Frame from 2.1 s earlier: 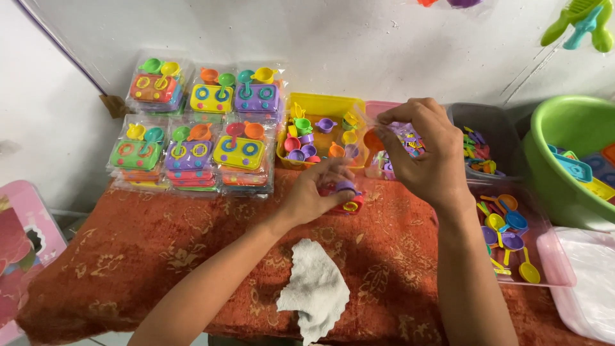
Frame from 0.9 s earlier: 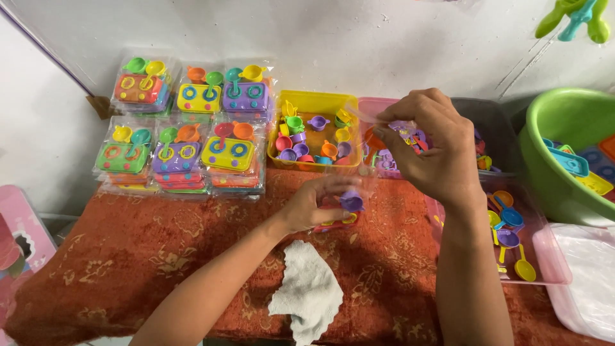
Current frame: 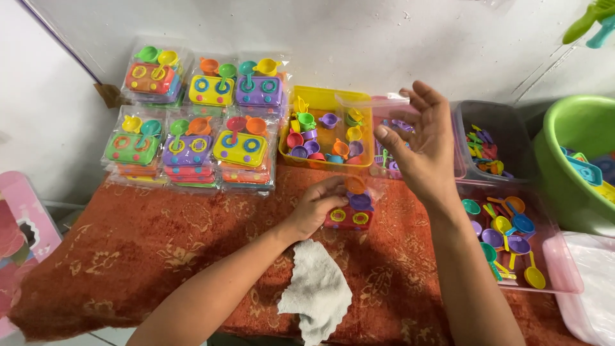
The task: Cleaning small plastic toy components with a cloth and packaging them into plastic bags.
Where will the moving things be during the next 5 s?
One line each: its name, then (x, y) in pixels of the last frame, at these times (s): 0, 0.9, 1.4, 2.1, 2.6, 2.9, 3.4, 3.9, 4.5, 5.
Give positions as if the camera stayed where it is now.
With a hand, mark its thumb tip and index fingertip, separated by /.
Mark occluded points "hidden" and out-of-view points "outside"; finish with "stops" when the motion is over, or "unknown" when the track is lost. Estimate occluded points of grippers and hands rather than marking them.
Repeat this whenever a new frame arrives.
left hand: (348, 198)/(360, 185) (360, 214)/(368, 190) (360, 221)/(367, 203) (364, 209)/(363, 200) (358, 203)/(357, 174) (359, 201)/(356, 180) (350, 190)/(350, 175) (352, 189)/(349, 179) (354, 189)/(347, 167) (353, 190)/(347, 176)
right hand: (381, 129)/(417, 85) (366, 178)/(367, 174) (360, 183)/(361, 181) (364, 181)/(371, 168) (362, 183)/(373, 159) (356, 189)/(369, 159) (353, 193)/(369, 158) (347, 199)/(366, 162) (360, 186)/(365, 176) (359, 186)/(365, 182)

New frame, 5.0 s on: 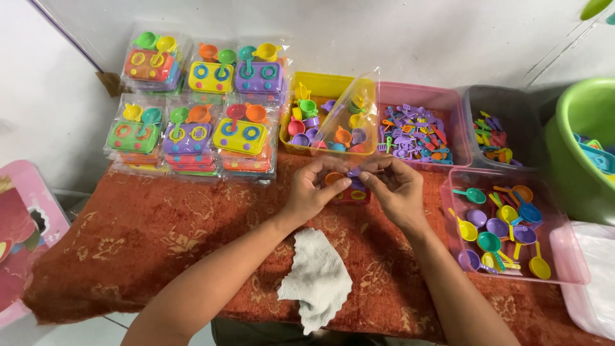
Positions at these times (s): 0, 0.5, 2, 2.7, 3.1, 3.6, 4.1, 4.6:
clear bag with red toy stove, orange pan and purple pot: (347, 185) (346, 182) (380, 117) (386, 121) (378, 89) (387, 69) (138, 75) (128, 121)
left hand: (351, 177)/(346, 164) (340, 154)/(348, 153) (356, 79)/(359, 75) (374, 116)/(379, 68) (365, 87)/(366, 73) (355, 90)/(355, 57) (124, 79)/(113, 59) (109, 120)/(120, 115)
right hand: (358, 174)/(364, 169) (373, 162)/(374, 159) (411, 83)/(420, 74) (424, 79)/(442, 66) (392, 110)/(430, 39) (397, 92)/(429, 46) (424, 96)/(425, 86) (418, 99)/(421, 89)

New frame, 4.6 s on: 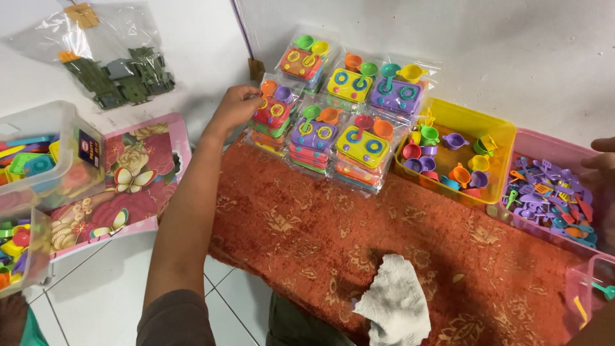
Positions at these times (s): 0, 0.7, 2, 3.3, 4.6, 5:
clear bag with red toy stove, orange pan and purple pot: (274, 104) (289, 105) stops
white and lilac cleaning cloth: (395, 304) (395, 304) (506, 244) (489, 240) (480, 255) (468, 219)
red plastic toy stove body: hidden hidden hidden outside (498, 239) (491, 232)
left hand: (260, 100)/(267, 97) (273, 90)/(266, 69) (477, 193)/(489, 220) (472, 216)/(475, 211) (474, 218)/(463, 271) (458, 186)/(481, 196)
right hand: (583, 158)/(589, 148) outside outside outside (502, 258)/(509, 229) (474, 244)/(490, 220)

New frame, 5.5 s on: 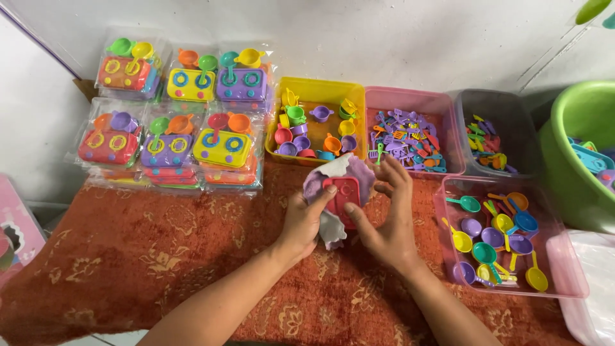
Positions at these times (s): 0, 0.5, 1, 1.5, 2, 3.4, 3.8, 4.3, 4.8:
white and lilac cleaning cloth: (332, 192) (347, 186) (376, 194) (369, 187) (371, 185) (370, 186) (369, 186) (358, 188) (370, 197)
red plastic toy stove body: (343, 200) (351, 207) (363, 212) (353, 205) (353, 203) (344, 201) (343, 200) (337, 200) (345, 197)
left hand: (343, 185)/(335, 198) (354, 198)/(342, 184) (383, 248)/(359, 177) (364, 237)/(342, 168) (361, 236)/(344, 171) (343, 216)/(351, 173) (338, 207)/(350, 174) (333, 201)/(352, 176) (338, 204)/(347, 170)
right hand: (348, 204)/(382, 161) (362, 189)/(360, 189) (376, 187)/(379, 186) (364, 201)/(359, 198) (363, 201)/(358, 199) (361, 204)/(355, 195) (358, 207)/(350, 198) (357, 211)/(347, 203) (366, 209)/(360, 210)

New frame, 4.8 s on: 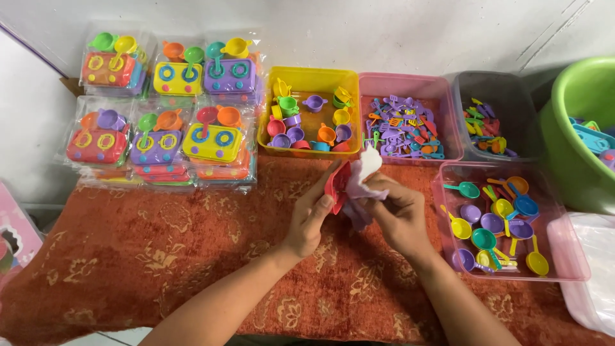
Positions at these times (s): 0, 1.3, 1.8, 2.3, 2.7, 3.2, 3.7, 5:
white and lilac cleaning cloth: (362, 186) (361, 203) (355, 208) (339, 201) (355, 213) (338, 199) (333, 205) (345, 196)
red plastic toy stove body: (336, 187) (340, 200) (341, 191) (339, 184) (335, 183) (341, 185) (342, 183) (338, 190)
left hand: (329, 195)/(339, 160) (341, 199)/(361, 178) (330, 200)/(350, 168) (327, 193)/(345, 163) (324, 190)/(340, 158) (329, 192)/(347, 165) (324, 185)/(345, 160) (325, 196)/(345, 165)
right hand: (359, 199)/(353, 200) (357, 189)/(355, 178) (343, 196)/(350, 193) (342, 206)/(331, 201) (351, 198)/(349, 195) (339, 204)/(332, 199) (341, 209)/(328, 205) (352, 196)/(337, 190)

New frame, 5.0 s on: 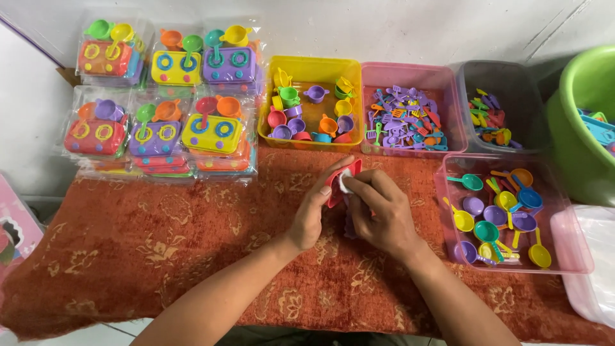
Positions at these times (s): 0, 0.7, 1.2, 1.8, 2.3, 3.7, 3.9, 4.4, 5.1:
white and lilac cleaning cloth: (347, 187) (343, 189) (361, 205) (360, 205) (361, 206) (351, 206) (362, 209) (350, 206) (367, 197)
red plastic toy stove body: (340, 182) (337, 181) (340, 185) (342, 186) (343, 185) (341, 185) (342, 188) (336, 181) (329, 175)
left hand: (327, 188)/(348, 156) (320, 192)/(338, 156) (334, 202)/(350, 162) (335, 202)/(351, 162) (334, 199)/(354, 164) (334, 188)/(353, 160) (335, 190)/(353, 161) (324, 188)/(341, 152) (316, 179)/(329, 146)
right hand: (354, 188)/(339, 181) (345, 195)/(337, 185) (350, 186)/(350, 177) (347, 188)/(354, 178) (345, 189)/(345, 184) (349, 189)/(342, 187) (357, 180)/(354, 175) (343, 200)/(337, 198) (386, 168)/(382, 161)

